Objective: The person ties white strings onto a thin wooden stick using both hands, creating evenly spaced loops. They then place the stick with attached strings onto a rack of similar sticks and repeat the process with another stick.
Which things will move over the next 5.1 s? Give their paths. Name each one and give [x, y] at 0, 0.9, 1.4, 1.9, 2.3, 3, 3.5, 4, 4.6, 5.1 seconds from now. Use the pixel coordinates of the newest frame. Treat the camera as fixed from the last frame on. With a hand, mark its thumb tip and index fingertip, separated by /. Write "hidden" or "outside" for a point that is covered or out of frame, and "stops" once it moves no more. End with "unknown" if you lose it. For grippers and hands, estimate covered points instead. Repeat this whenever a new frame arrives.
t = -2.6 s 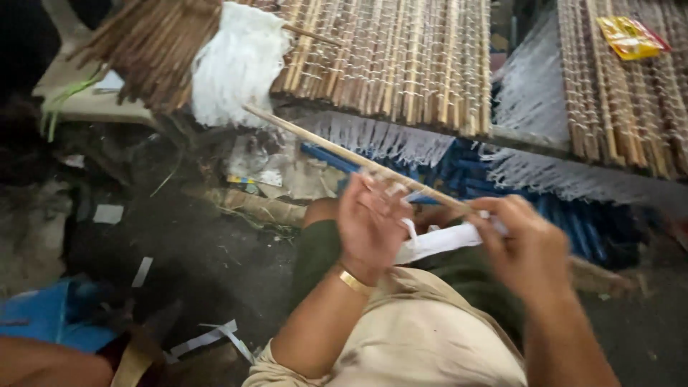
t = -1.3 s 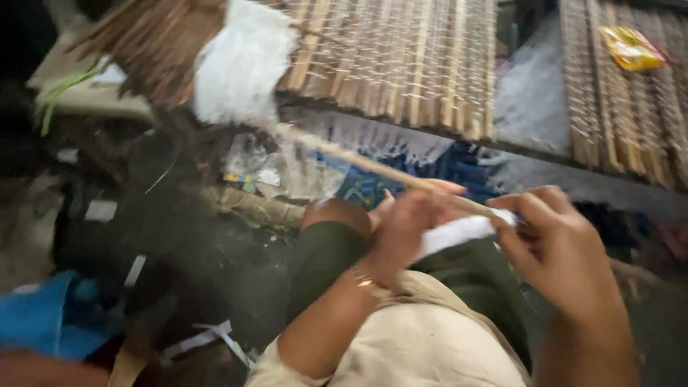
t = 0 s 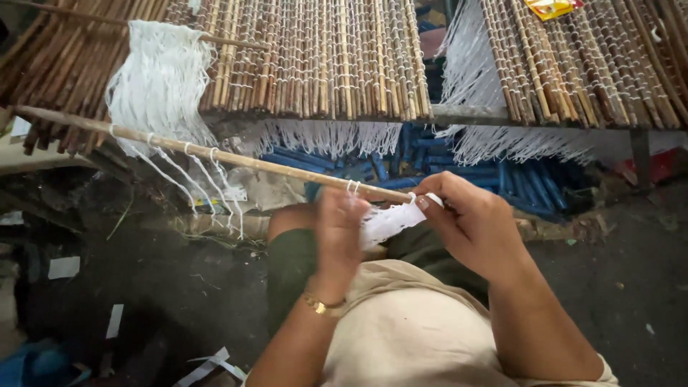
thin wooden stick: [290, 172] [315, 160] [321, 153] [324, 157] [320, 158] [322, 160] [288, 169] [281, 174] [282, 178] [298, 173]
small bundle of white strings: [398, 218] [421, 211] [420, 215] [418, 219] [415, 219] [416, 217] [407, 224] [401, 227] [407, 223] [398, 228]
left hand: [367, 202]/[362, 210] [393, 217]/[393, 210] [376, 231]/[406, 216] [362, 243]/[407, 222] [361, 244]/[405, 224] [360, 239]/[398, 216] [408, 243]/[391, 194] [402, 225]/[405, 213] [395, 222]/[386, 217] [366, 209]/[372, 207]
right hand: [428, 200]/[418, 200] [433, 200]/[437, 196] [437, 199]/[448, 200] [438, 201]/[447, 200] [437, 201]/[447, 200] [437, 201]/[446, 199] [442, 197]/[435, 203] [421, 212]/[430, 211] [421, 204]/[418, 209] [423, 206]/[426, 200]

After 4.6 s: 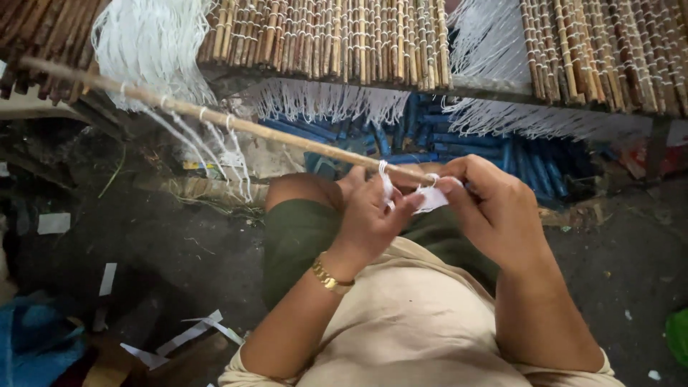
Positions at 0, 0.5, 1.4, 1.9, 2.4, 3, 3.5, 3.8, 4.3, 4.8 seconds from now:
thin wooden stick: [296, 141] [313, 137] [313, 137] [347, 136] [402, 77] [316, 139] [287, 135] [269, 125] [253, 114] [242, 116]
small bundle of white strings: [428, 199] [416, 203] [415, 198] [405, 198] [463, 173] [407, 198] [428, 196] [421, 204] [416, 197] [430, 197]
left hand: [414, 196]/[403, 191] [385, 181]/[391, 179] [355, 158]/[372, 184] [268, 147]/[279, 136] [290, 172]/[306, 185] [357, 148]/[375, 140] [409, 183]/[423, 189] [372, 166]/[386, 166] [383, 167]/[395, 177] [420, 194]/[420, 186]
right hand: [446, 178]/[440, 184] [446, 181]/[450, 175] [446, 181]/[451, 178] [453, 171]/[458, 168] [516, 123]/[534, 116] [462, 172]/[450, 168] [460, 173]/[449, 172] [443, 177]/[451, 173] [444, 175]/[448, 176] [450, 172]/[443, 178]

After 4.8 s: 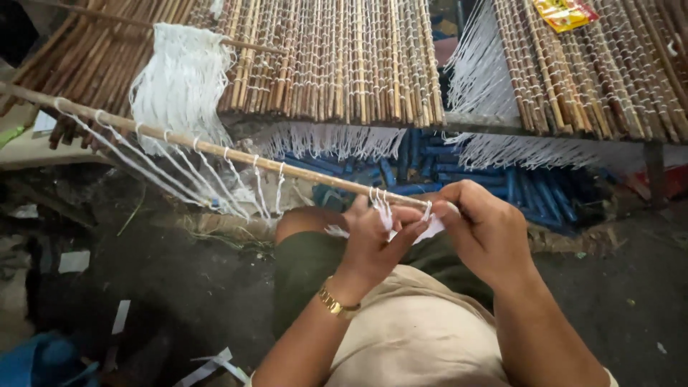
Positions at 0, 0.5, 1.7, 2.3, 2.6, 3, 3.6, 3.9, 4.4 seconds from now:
thin wooden stick: [253, 160] [246, 165] [302, 110] [259, 147] [239, 139] [236, 138] [222, 129] [221, 124] [224, 151]
small bundle of white strings: [425, 226] [420, 226] [430, 196] [413, 216] [418, 223] [421, 218] [419, 214] [424, 213] [430, 220]
left hand: [416, 223]/[415, 216] [359, 203]/[366, 205] [311, 213]/[323, 225] [385, 184]/[404, 171] [398, 192]/[408, 199] [406, 195]/[410, 204] [410, 201]/[413, 208] [421, 208]/[415, 210] [424, 210]/[421, 217]
right hand: [442, 202]/[436, 208] [454, 208]/[438, 203] [463, 158]/[477, 153] [449, 191]/[433, 187] [449, 198]/[445, 201] [451, 197]/[444, 200] [438, 195]/[432, 189] [445, 194]/[433, 187] [437, 199]/[436, 193]

